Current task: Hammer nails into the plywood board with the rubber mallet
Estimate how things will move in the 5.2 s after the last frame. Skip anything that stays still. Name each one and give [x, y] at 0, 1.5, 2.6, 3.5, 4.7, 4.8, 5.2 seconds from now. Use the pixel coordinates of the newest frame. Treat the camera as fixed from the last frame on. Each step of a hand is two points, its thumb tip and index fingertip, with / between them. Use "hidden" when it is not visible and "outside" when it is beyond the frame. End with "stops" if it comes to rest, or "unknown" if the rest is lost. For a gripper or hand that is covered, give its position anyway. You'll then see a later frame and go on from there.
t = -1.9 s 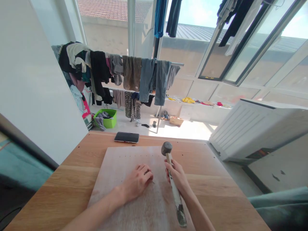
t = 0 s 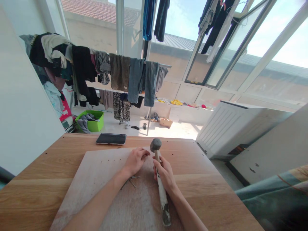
rubber mallet: [159, 173] [161, 174] [158, 176] [157, 177] [162, 178] stops
left hand: [146, 156]/[150, 157] [147, 157]/[148, 158] [148, 157]/[150, 158] [147, 157]/[149, 158] [143, 169]/[142, 166] [138, 178]/[138, 174] [142, 166]/[142, 164]

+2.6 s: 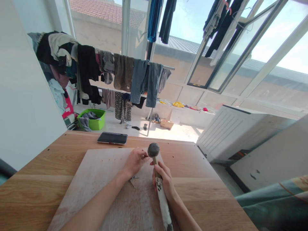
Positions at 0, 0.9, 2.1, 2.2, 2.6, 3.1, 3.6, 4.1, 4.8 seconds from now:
rubber mallet: [158, 178] [157, 178] [162, 180] [162, 180] [162, 181] [162, 181] [163, 182] [163, 183] [154, 182]
metal nail: hidden hidden hidden hidden [145, 160] [141, 155] stops
left hand: [148, 158]/[150, 159] [147, 158]/[150, 159] [142, 170]/[142, 167] [137, 178]/[137, 175] [142, 166]/[143, 165] [139, 158]/[142, 159] [140, 159]/[144, 161] [140, 158]/[144, 157] [142, 158]/[142, 159]
right hand: [155, 164]/[151, 164] [155, 164]/[150, 164] [156, 164]/[155, 165] [156, 163]/[155, 165] [156, 163]/[156, 164] [156, 163]/[155, 166] [156, 163]/[156, 166] [156, 164]/[155, 166] [147, 164]/[146, 165]

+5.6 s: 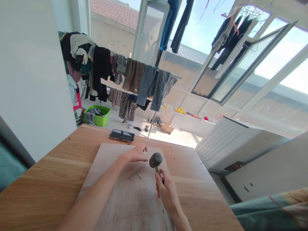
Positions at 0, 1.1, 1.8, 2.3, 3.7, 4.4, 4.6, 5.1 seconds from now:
rubber mallet: [160, 184] [161, 188] [152, 177] [156, 184] [158, 189] [149, 178] [146, 176] [157, 186]
left hand: [145, 161]/[146, 153] [142, 154]/[143, 154] [140, 155]/[146, 146] [140, 156]/[143, 150] [136, 153]/[137, 155] [135, 155]/[139, 149] [133, 155]/[139, 149] [138, 163]/[138, 162]
right hand: [156, 173]/[153, 172] [158, 179]/[154, 178] [147, 162]/[145, 161] [151, 171]/[148, 174] [153, 178]/[150, 178] [145, 162]/[142, 164] [140, 161]/[138, 162] [152, 175]/[151, 176]

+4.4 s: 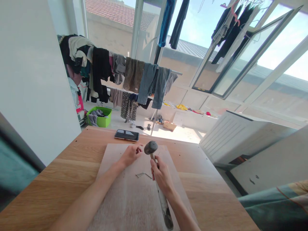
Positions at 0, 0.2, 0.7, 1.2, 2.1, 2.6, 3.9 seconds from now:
rubber mallet: [157, 175] [154, 173] [165, 182] [166, 183] [165, 183] [165, 182] [151, 172]
left hand: [141, 153]/[144, 147] [139, 153]/[145, 148] [145, 161]/[144, 160] [145, 173]/[147, 173] [147, 176]/[150, 174] [137, 149]/[136, 149] [136, 153]/[137, 147]
right hand: [152, 159]/[149, 161] [147, 159]/[145, 160] [159, 172]/[158, 173] [160, 173]/[159, 176] [160, 173]/[158, 175] [160, 173]/[159, 176] [145, 158]/[143, 159]

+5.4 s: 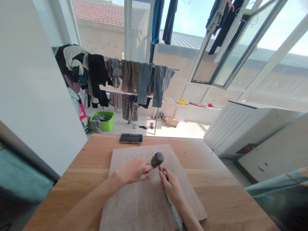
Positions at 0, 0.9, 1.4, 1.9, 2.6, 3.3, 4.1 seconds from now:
rubber mallet: [166, 183] [161, 179] [149, 175] [162, 182] [161, 183] [160, 183] [142, 173]
left hand: [144, 174]/[145, 175] [136, 156]/[138, 155] [136, 157]/[140, 150] [145, 172]/[147, 171] [134, 159]/[141, 156] [132, 155]/[133, 155] [132, 156]/[135, 153]
right hand: [160, 171]/[157, 174] [156, 167]/[154, 169] [141, 161]/[140, 162] [155, 173]/[155, 175] [155, 172]/[154, 174] [155, 172]/[154, 174] [136, 161]/[135, 161]

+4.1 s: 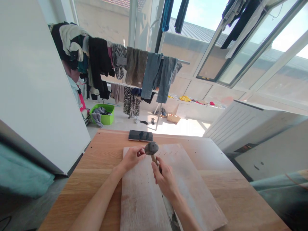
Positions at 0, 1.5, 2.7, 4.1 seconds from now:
rubber mallet: [160, 176] [176, 187] [178, 194] [166, 188]
left hand: [144, 156]/[148, 152] [140, 157]/[142, 157] [139, 156]/[140, 156] [134, 171]/[131, 163]
right hand: [153, 163]/[150, 162] [172, 179]/[167, 179] [172, 179]/[166, 179] [192, 190]/[184, 188]

